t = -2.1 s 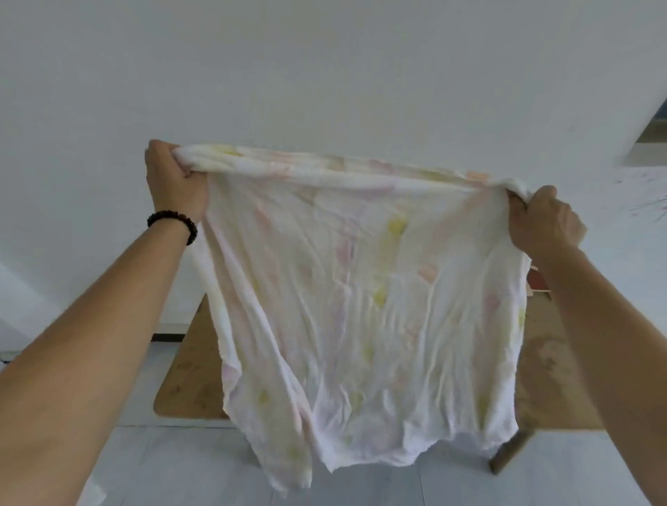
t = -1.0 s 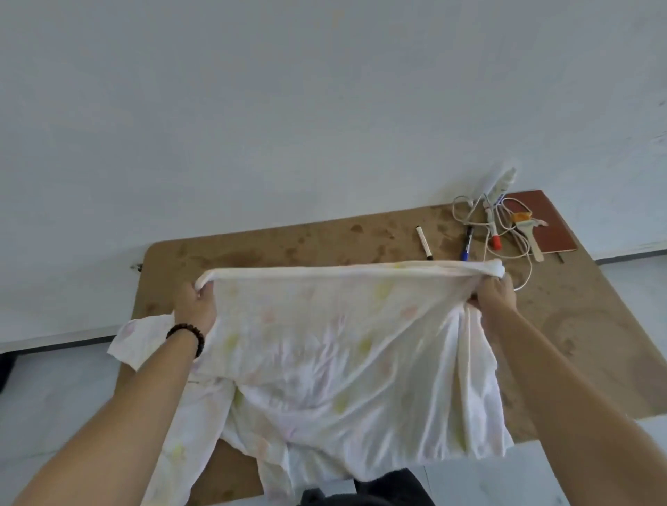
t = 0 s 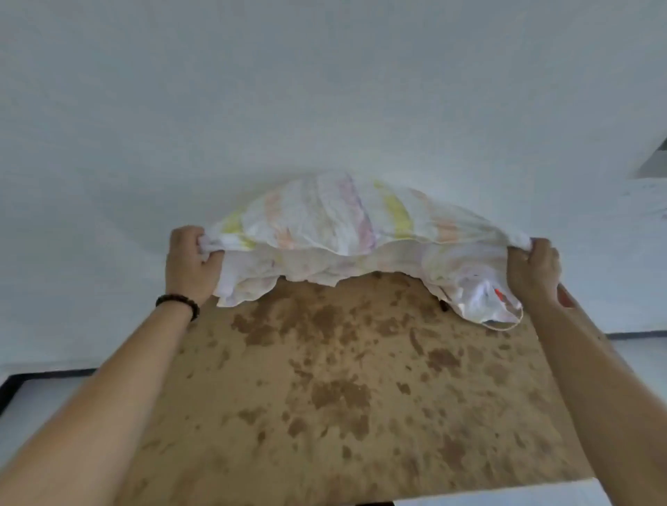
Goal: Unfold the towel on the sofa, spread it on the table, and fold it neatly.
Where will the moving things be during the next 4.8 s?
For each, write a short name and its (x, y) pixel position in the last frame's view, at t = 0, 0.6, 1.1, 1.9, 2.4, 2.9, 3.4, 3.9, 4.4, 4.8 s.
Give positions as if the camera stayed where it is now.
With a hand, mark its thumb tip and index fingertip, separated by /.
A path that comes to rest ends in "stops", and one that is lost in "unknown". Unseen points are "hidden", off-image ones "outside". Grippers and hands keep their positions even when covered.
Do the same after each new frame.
white towel with pastel stripes: (360, 235) (347, 368) (349, 361) (294, 349) (259, 357) (279, 354) (296, 357) (284, 345) (281, 348) (302, 359)
left hand: (215, 247)/(210, 243) outside (183, 460)/(167, 458) (141, 390)/(145, 376) (79, 465)/(74, 469) (121, 457)/(109, 458) (157, 346)/(154, 341) (173, 281)/(179, 280) (172, 293)/(172, 285) (197, 308)/(189, 292)
right hand: (518, 247)/(523, 247) (454, 490)/(461, 463) (320, 405)/(326, 378) (242, 364)/(249, 341) (150, 372)/(158, 370) (205, 404)/(216, 370) (227, 343)/(233, 326) (232, 331)/(250, 313) (218, 321)/(236, 303) (228, 324)/(252, 309)

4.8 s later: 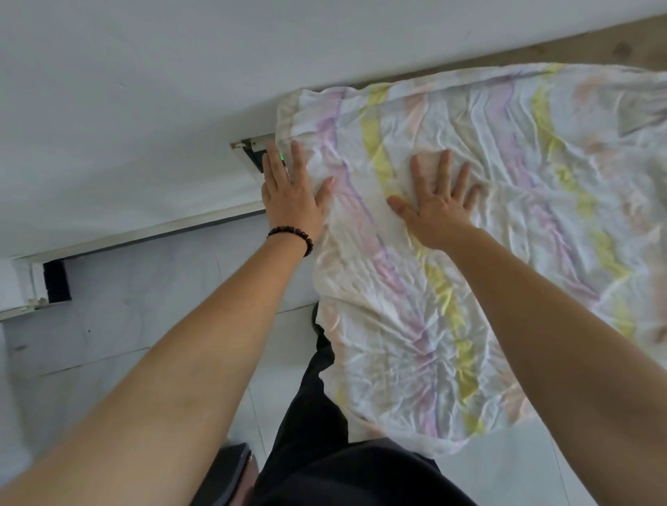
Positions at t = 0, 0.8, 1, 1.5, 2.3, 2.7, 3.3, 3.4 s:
white towel with pastel stripes: (511, 230) (585, 283) (585, 283) (592, 247) outside outside outside outside
left hand: (330, 180)/(293, 147) (428, 474)/(391, 432) outside/(516, 476) outside outside outside outside outside
right hand: (393, 199)/(417, 161) (537, 463)/(545, 414) outside outside outside outside outside outside

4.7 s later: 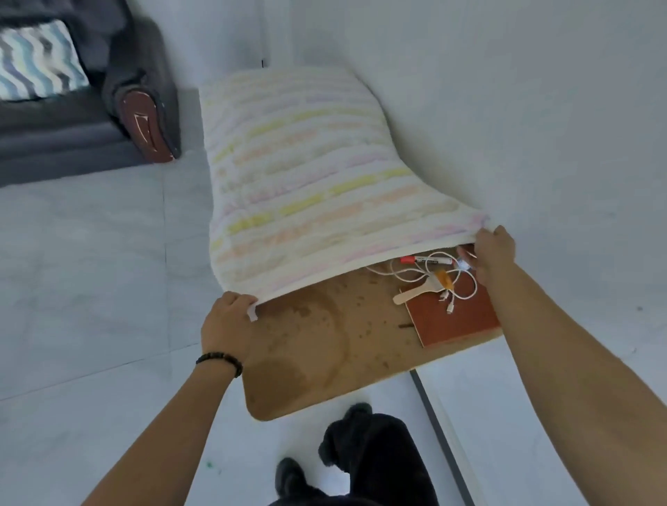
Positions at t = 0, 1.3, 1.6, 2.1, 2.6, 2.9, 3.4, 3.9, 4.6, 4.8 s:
white towel with pastel stripes: (313, 183) (310, 191) (301, 180) (298, 191) (292, 158) (280, 150) (252, 124) (275, 121) (287, 136) (283, 136)
left hand: (243, 313)/(251, 301) (185, 304)/(196, 304) (147, 303)/(155, 300) (181, 334)/(188, 335) (152, 225)/(156, 226) (153, 192)/(156, 190) (154, 140)/(159, 141) (175, 114)/(181, 119) (252, 124)/(248, 123) (245, 110)/(243, 113)
right hand: (479, 229)/(474, 226) (440, 257)/(437, 256) (466, 225)/(461, 222) (458, 260)/(458, 255) (431, 176)/(435, 173) (389, 160)/(402, 162) (361, 132)/(383, 126) (350, 93)/(364, 88) (306, 113)/(317, 109) (302, 118)/(316, 113)

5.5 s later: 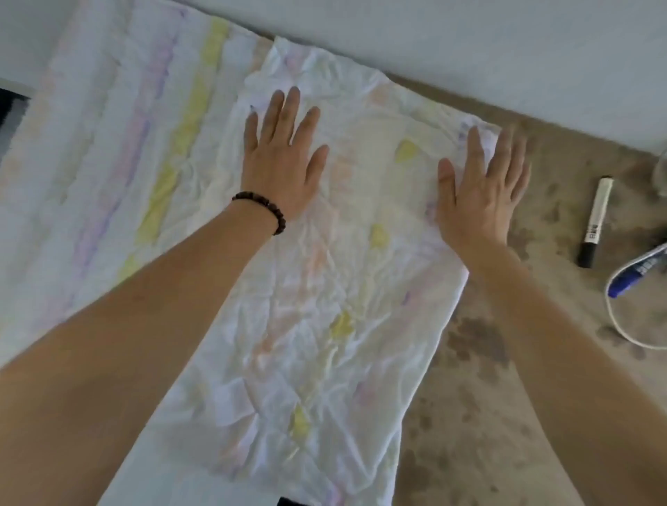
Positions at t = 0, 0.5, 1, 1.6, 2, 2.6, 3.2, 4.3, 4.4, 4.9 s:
white towel with pastel stripes: (281, 245) (311, 223) (309, 221) (270, 249) (204, 284) (185, 398) (236, 333) (310, 223) (310, 223) (305, 211)
left hand: (319, 146)/(307, 111) (335, 85)/(313, 50) (330, 85)/(308, 46) (275, 259)/(263, 214) (199, 377)/(194, 321) (168, 447)/(159, 402) (131, 461)/(126, 444) outside outside outside/(54, 250)
right hand: (449, 163)/(478, 132) (546, 122)/(545, 126) (468, 135)/(510, 108) (341, 289)/(375, 250) (295, 389)/(338, 352) outside outside (48, 381)/(67, 340) (11, 331)/(33, 290) (0, 271)/(33, 255)

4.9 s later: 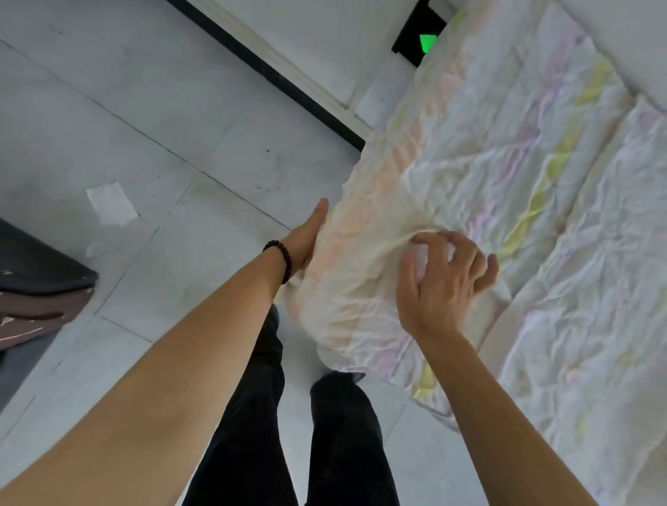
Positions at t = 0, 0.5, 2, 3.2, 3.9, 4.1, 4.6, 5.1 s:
white towel with pastel stripes: (500, 230) (451, 230) (546, 283) (499, 316) (543, 307) (544, 287) (540, 290) (534, 302)
left hand: (327, 197)/(330, 212) (253, 137)/(253, 138) outside outside/(580, 498) (585, 450)/(556, 416) (601, 361)/(598, 319) (601, 347)/(591, 300) (640, 159)/(629, 139)
right hand: (410, 250)/(418, 238) (348, 129)/(313, 129) outside outside/(657, 418) outside/(649, 415) outside outside (663, 259)/(652, 249)

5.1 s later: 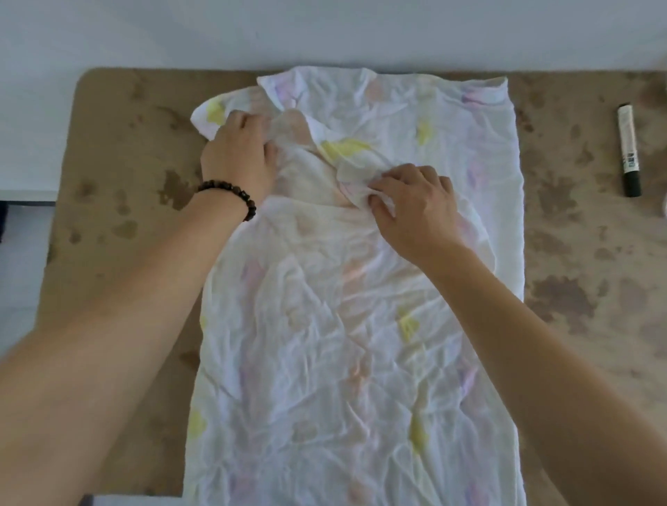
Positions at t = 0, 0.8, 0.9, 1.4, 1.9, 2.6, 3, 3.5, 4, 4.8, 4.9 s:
white towel with pastel stripes: (354, 292) (362, 252) (368, 253) (361, 266) (358, 241) (356, 366) (354, 437) (353, 420) outside outside outside
left hand: (267, 134)/(258, 120) (300, 33)/(285, 26) (330, 47)/(321, 29) (336, 122)/(309, 81) (320, 309)/(295, 261) (277, 482)/(246, 431) outside/(179, 502) (293, 489)/(281, 470) outside outside outside
right hand: (376, 198)/(375, 189) (516, 54)/(513, 80) (529, 56)/(528, 76) (441, 128)/(483, 94) (393, 296)/(427, 255) (457, 470)/(491, 431) outside (422, 500)/(431, 480) outside outside outside

